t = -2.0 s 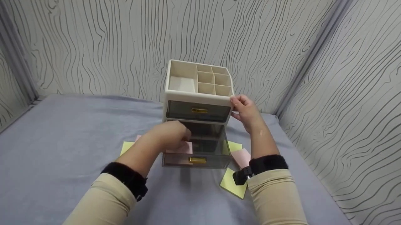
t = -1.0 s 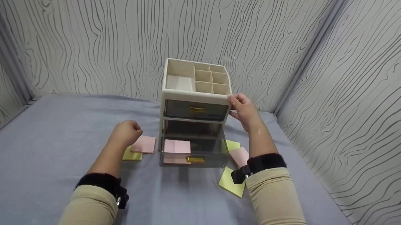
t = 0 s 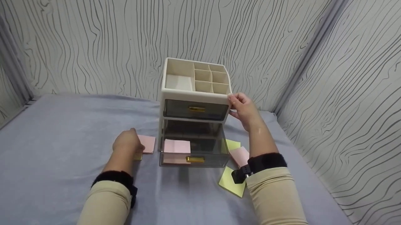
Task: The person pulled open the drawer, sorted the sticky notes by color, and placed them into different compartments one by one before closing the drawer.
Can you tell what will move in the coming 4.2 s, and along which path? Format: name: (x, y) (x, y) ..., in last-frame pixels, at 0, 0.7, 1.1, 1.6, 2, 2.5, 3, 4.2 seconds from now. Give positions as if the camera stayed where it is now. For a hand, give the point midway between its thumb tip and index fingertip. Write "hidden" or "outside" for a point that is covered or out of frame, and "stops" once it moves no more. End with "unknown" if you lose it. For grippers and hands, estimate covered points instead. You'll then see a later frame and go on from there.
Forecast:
pink sticky note pad: (146, 144) (146, 143) (147, 139) (142, 136) (144, 134) (165, 116) (198, 132) (213, 147)
left hand: (143, 146) (142, 151) (143, 143) (140, 135) (142, 132) (166, 125) (192, 133) (210, 147)

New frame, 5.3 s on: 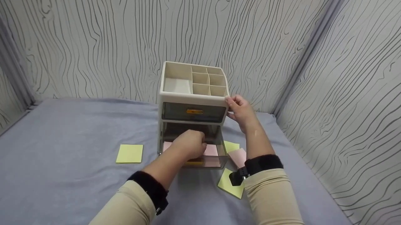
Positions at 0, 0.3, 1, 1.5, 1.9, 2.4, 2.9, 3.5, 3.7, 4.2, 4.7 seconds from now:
left hand: (208, 151) (208, 153) (180, 100) (169, 93) (171, 96) stops
right hand: (231, 106) (230, 105) (231, 105) (230, 105) (230, 105) (230, 106) (239, 119) (249, 159) (247, 162) (249, 160) (252, 153)

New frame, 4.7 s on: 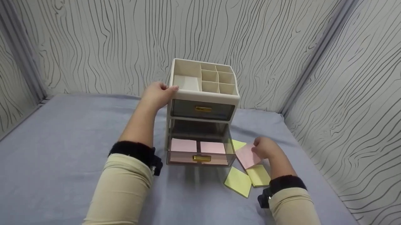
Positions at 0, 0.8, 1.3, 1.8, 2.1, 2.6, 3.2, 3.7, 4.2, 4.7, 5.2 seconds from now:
pink sticky note pad: (249, 156) (257, 135) (234, 124) (216, 138) (216, 144) (215, 145) (208, 147) (205, 147) stops
right hand: (259, 153) (264, 132) (241, 123) (221, 134) (220, 142) (219, 144) (218, 148) (218, 150) (212, 149) (204, 156) (204, 163)

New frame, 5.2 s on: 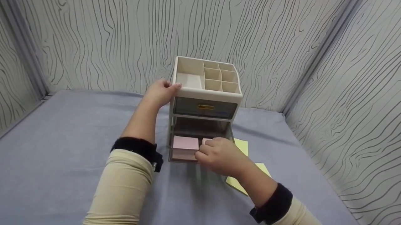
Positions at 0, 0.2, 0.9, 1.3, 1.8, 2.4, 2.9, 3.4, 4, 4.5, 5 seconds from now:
translucent drawer with gold handle: (199, 149) (199, 148) (199, 138) (198, 132) (196, 126) (197, 124) (200, 125) stops
translucent drawer with gold handle: hidden hidden hidden hidden (195, 141) (195, 141) (195, 141) (195, 141) (193, 141) (194, 147) (197, 155)
right hand: (205, 160) (206, 160) (207, 147) (206, 140) (204, 135) (205, 129) (207, 133) (204, 146) (205, 147) (205, 155) (206, 165)

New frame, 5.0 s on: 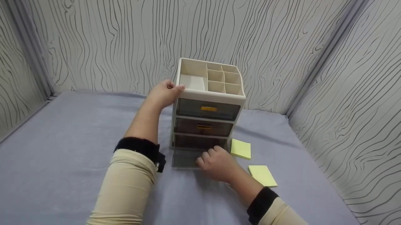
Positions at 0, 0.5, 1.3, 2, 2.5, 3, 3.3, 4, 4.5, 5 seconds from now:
yellow sticky note pad: (263, 176) (263, 176) (263, 176) (263, 176) (263, 176) (264, 178) (266, 178) (268, 176) (261, 164) (239, 144)
right hand: (209, 166) (208, 175) (209, 177) (252, 160) (265, 178) (266, 180) (267, 180) (271, 174) (267, 163) (246, 143)

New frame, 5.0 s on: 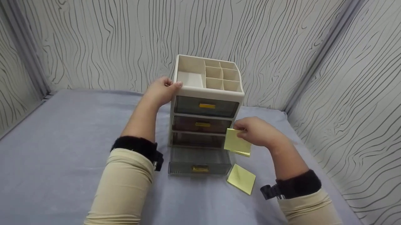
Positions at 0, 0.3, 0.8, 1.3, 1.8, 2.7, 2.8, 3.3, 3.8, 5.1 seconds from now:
yellow sticky note pad: (238, 141) (225, 140) (216, 151) (216, 156) (215, 158) (211, 157) stops
right hand: (245, 140) (232, 140) (222, 148) (220, 155) (218, 158) (216, 157) (216, 158) (216, 161) (225, 154) (248, 171)

